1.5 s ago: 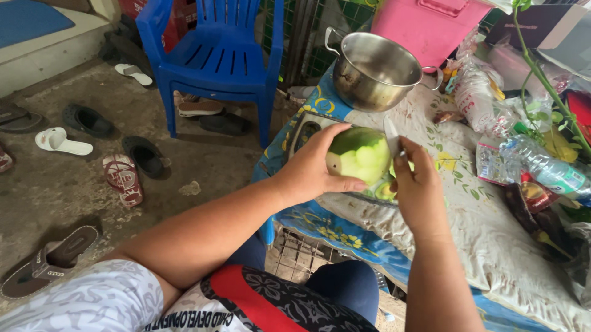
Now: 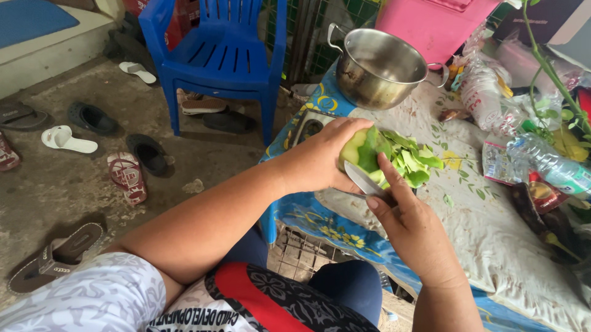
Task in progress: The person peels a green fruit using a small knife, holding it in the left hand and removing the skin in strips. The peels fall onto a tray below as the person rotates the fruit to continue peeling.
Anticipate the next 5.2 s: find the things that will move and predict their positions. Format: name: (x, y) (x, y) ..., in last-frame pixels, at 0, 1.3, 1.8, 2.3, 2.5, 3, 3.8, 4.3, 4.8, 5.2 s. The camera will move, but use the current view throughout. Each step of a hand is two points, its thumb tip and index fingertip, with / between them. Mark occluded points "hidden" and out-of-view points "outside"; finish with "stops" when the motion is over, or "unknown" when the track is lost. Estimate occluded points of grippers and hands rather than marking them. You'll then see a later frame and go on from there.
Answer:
small knife with pale handle: (380, 194) (371, 168) (382, 170) (388, 153) (418, 144) (408, 154) (368, 156) (372, 158) (378, 152) (383, 161)
left hand: (358, 193)/(371, 122) (362, 187)/(363, 120) (358, 188)/(367, 121) (369, 190)/(376, 131) (363, 193)/(378, 126) (364, 178)/(359, 113) (358, 177)/(362, 115) (366, 173)/(358, 106) (364, 174)/(365, 113) (364, 175)/(368, 120)
right hand: (370, 205)/(383, 157) (368, 175)/(375, 146) (381, 180)/(382, 147) (388, 158)/(383, 150) (419, 148)/(414, 150) (399, 162)/(402, 136) (366, 162)/(369, 141) (371, 167)/(374, 134) (375, 159)/(372, 135) (381, 170)/(382, 138)

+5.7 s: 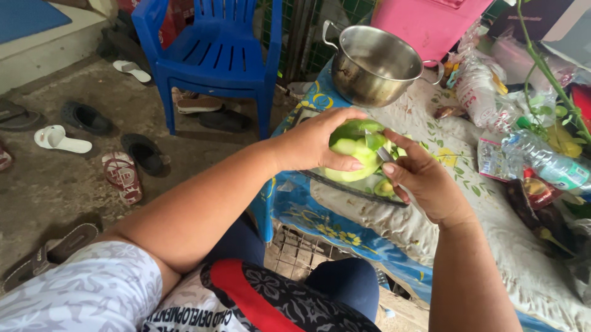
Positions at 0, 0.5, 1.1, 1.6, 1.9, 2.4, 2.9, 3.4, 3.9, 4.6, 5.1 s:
green fruit: (355, 150) (362, 156) (357, 149) (358, 152) (358, 152) (359, 153) (364, 158) stops
small knife with pale handle: (386, 158) (404, 162) (440, 141) (442, 145) (452, 143) (379, 173) (408, 163) (416, 146) stops
left hand: (356, 169)/(366, 117) (358, 180)/(376, 123) (354, 173)/(361, 115) (356, 178)/(364, 119) (358, 177)/(362, 117) (360, 176)/(361, 117) (354, 187)/(374, 129) (354, 190)/(375, 125) (359, 191)/(375, 125) (359, 191)/(374, 125) (360, 190)/(370, 123)
right hand: (386, 169)/(383, 136) (405, 146)/(401, 137) (436, 151)/(438, 126) (430, 157)/(426, 140) (443, 148)/(462, 123) (375, 180)/(381, 142) (406, 152)/(407, 135) (418, 140)/(417, 152) (424, 140)/(416, 155) (425, 142)/(416, 151) (407, 150)/(423, 135)

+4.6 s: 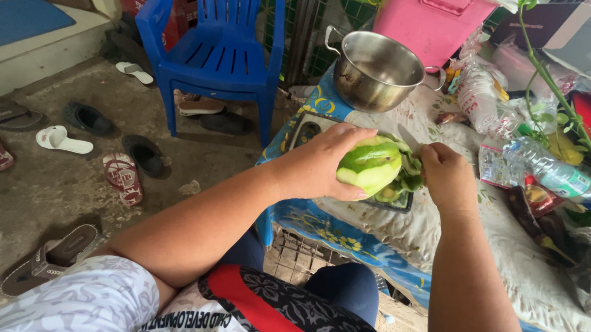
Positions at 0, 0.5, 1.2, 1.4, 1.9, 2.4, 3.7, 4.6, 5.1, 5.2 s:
small knife with pale handle: (419, 152) (420, 152) (420, 158) (425, 158) (391, 176) (402, 179) (390, 168) (427, 168) (389, 186) (387, 190)
right hand: (425, 149)/(416, 157) (408, 156)/(424, 141) (423, 152)/(422, 146) (428, 144)/(437, 147) (390, 185)/(403, 145) (400, 186)/(394, 147) (385, 175)/(391, 161) (413, 174)/(426, 146) (384, 193)/(393, 156) (384, 197)/(391, 158)

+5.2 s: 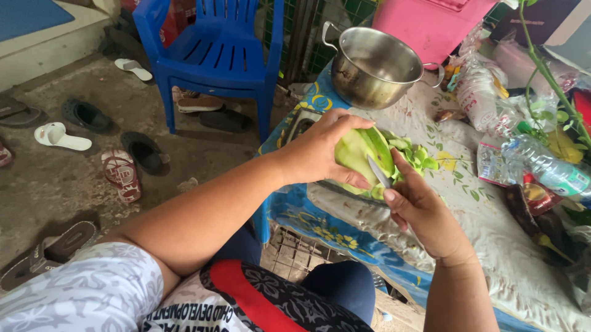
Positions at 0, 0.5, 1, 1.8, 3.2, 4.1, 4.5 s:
small knife with pale handle: (388, 186) (383, 171) (385, 170) (391, 162) (385, 172) (388, 174) (386, 162)
left hand: (361, 188)/(371, 125) (358, 179)/(367, 122) (357, 178)/(369, 121) (360, 176)/(369, 120) (363, 171)/(364, 115) (357, 171)/(363, 117) (362, 171)/(364, 115)
right hand: (384, 194)/(391, 154) (382, 177)/(387, 149) (386, 176)/(387, 151) (395, 165)/(390, 148) (385, 178)/(385, 148) (389, 181)/(385, 146) (388, 166)/(384, 145)

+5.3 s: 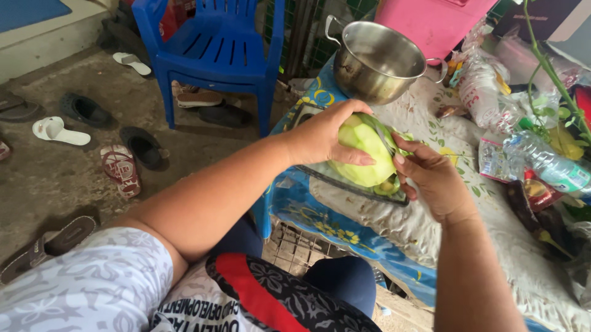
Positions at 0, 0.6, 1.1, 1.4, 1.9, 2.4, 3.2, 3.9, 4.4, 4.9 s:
small knife with pale handle: (395, 158) (387, 159) (379, 167) (384, 160) (423, 169) (433, 150) (439, 165) (388, 171) (390, 170) (389, 163)
left hand: (367, 165)/(371, 112) (381, 167)/(361, 95) (367, 173)/(367, 105) (360, 175)/(376, 111) (357, 174)/(380, 112) (366, 185)/(379, 115) (363, 164)/(382, 125) (358, 185)/(373, 112) (350, 181)/(380, 116) (352, 182)/(379, 117)
right hand: (398, 160)/(390, 143) (386, 165)/(385, 142) (381, 173)/(382, 139) (386, 169)/(380, 146) (419, 149)/(419, 138) (425, 158)/(421, 145) (427, 163)/(447, 130) (386, 179)/(392, 142) (391, 178)/(390, 140) (392, 170)/(388, 140)

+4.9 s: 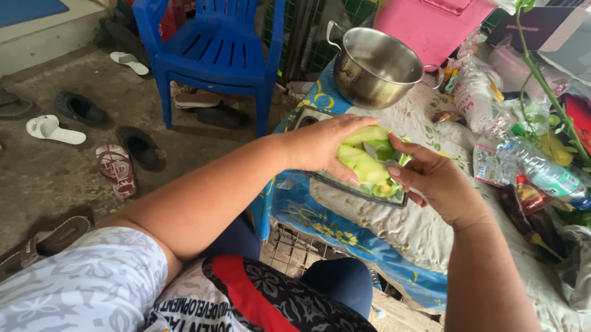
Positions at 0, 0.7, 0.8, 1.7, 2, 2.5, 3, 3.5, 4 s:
small knife with pale handle: (389, 165) (388, 159) (386, 158) (394, 145) (395, 143) (398, 144) (424, 167) (421, 157) (440, 148)
left hand: (352, 184)/(380, 119) (350, 182)/(378, 119) (352, 181)/(378, 118) (357, 178)/(371, 112) (363, 179)/(375, 110) (360, 176)/(378, 110) (353, 177)/(373, 110) (372, 183)/(389, 116) (367, 182)/(390, 119)
right hand: (392, 172)/(388, 142) (390, 165)/(385, 141) (391, 163)/(387, 140) (391, 152)/(387, 133) (393, 150)/(390, 133) (397, 153)/(393, 133) (427, 147)/(421, 127) (422, 149)/(417, 157) (439, 146)/(441, 144)

